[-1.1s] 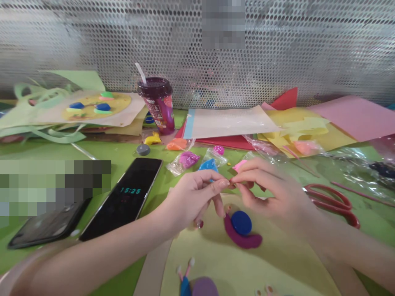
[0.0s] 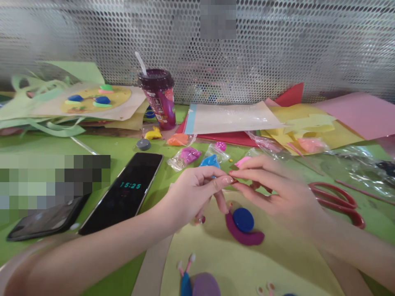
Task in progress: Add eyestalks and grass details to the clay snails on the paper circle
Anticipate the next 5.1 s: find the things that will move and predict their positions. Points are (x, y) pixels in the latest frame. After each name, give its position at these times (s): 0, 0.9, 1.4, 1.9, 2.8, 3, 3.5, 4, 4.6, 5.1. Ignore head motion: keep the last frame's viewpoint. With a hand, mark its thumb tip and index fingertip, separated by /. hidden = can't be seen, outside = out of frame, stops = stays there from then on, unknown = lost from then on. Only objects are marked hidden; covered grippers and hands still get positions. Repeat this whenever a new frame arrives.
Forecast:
right hand: (239, 182)/(232, 178) (241, 180)/(233, 181) (239, 181)/(234, 180) (240, 180)/(234, 179) (245, 191)/(241, 191) (246, 196)/(241, 197) (232, 226)/(229, 233) (210, 247)/(204, 257) (201, 257)/(190, 273) (205, 256)/(193, 272)

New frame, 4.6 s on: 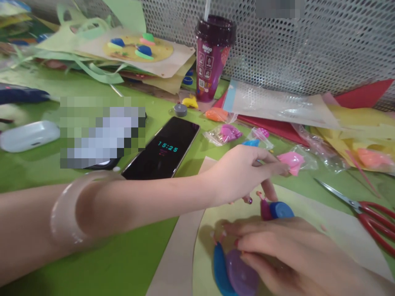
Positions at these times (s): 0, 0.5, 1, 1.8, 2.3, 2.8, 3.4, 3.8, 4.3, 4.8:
small piece of orange clay: (288, 172) (287, 172) (285, 171) (285, 171) (285, 171) (286, 170) (285, 171) (286, 172) (291, 169) (294, 164)
right hand: (252, 240)/(242, 252) (254, 240)/(243, 251) (251, 228)/(243, 238) unknown

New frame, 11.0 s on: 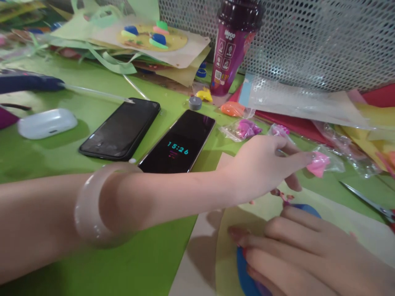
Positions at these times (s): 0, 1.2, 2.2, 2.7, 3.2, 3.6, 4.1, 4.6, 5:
small piece of orange clay: hidden hidden hidden hidden hidden hidden (332, 174) (329, 187) (323, 189)
left hand: (319, 155)/(309, 166) (308, 154)/(305, 164) (303, 154)/(301, 168) (301, 154)/(301, 167) (305, 154)/(302, 164) (311, 153)/(303, 164) (340, 170)/(321, 182) (330, 180)/(319, 198) (328, 185)/(306, 190)
right hand: (280, 275)/(248, 260) (247, 222)/(238, 230) (237, 219)/(246, 224) (240, 220)/(240, 231) (259, 243)/(243, 239) (266, 253)/(249, 246) (342, 179)/(332, 170) (345, 195)/(336, 192) (341, 197)/(338, 192)

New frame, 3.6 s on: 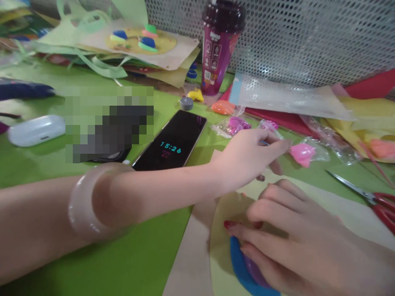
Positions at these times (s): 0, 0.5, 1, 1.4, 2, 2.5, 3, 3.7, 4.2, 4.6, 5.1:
small piece of orange clay: hidden (312, 161) (311, 174) (306, 176) (307, 176) (295, 167) stops
left hand: (293, 143)/(287, 155) (318, 156)/(303, 169) (311, 167)/(303, 185) (310, 172)/(293, 179) (308, 169)/(290, 179) (298, 161)/(286, 175) (295, 161)/(287, 175) (296, 160)/(291, 172) (296, 162)/(293, 173) (297, 162)/(288, 174) (297, 162)/(286, 174)
right hand: (253, 236)/(239, 233) (321, 165)/(311, 157) (324, 179)/(316, 177) (322, 182)/(318, 177) (322, 182)/(326, 180) (320, 163)/(316, 165) (308, 170)/(308, 173) (308, 171)/(299, 169) (325, 174)/(310, 179) (319, 178)/(305, 182) (324, 173)/(311, 181)

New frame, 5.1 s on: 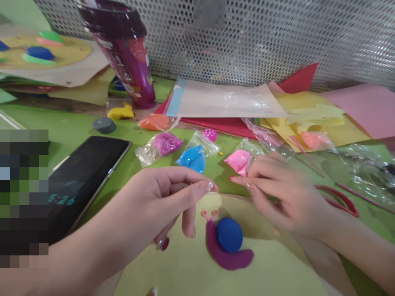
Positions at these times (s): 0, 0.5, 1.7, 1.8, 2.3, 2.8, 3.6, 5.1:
small piece of orange clay: (215, 187) (215, 186) (223, 197) (223, 197) (223, 197) (222, 197) (225, 199) (226, 203)
left hand: (214, 182)/(212, 195) (215, 180)/(214, 195) (224, 197)/(224, 209) (222, 197)/(222, 209) (223, 199)/(221, 205) (219, 199)/(220, 215) (227, 195)/(225, 202) (227, 197)/(220, 213)
right hand: (251, 183)/(243, 194) (258, 181)/(242, 191) (239, 203)/(226, 200) (239, 205)/(226, 201) (237, 196)/(223, 195) (238, 202)/(223, 194) (239, 206)/(230, 203) (235, 210)/(232, 207)

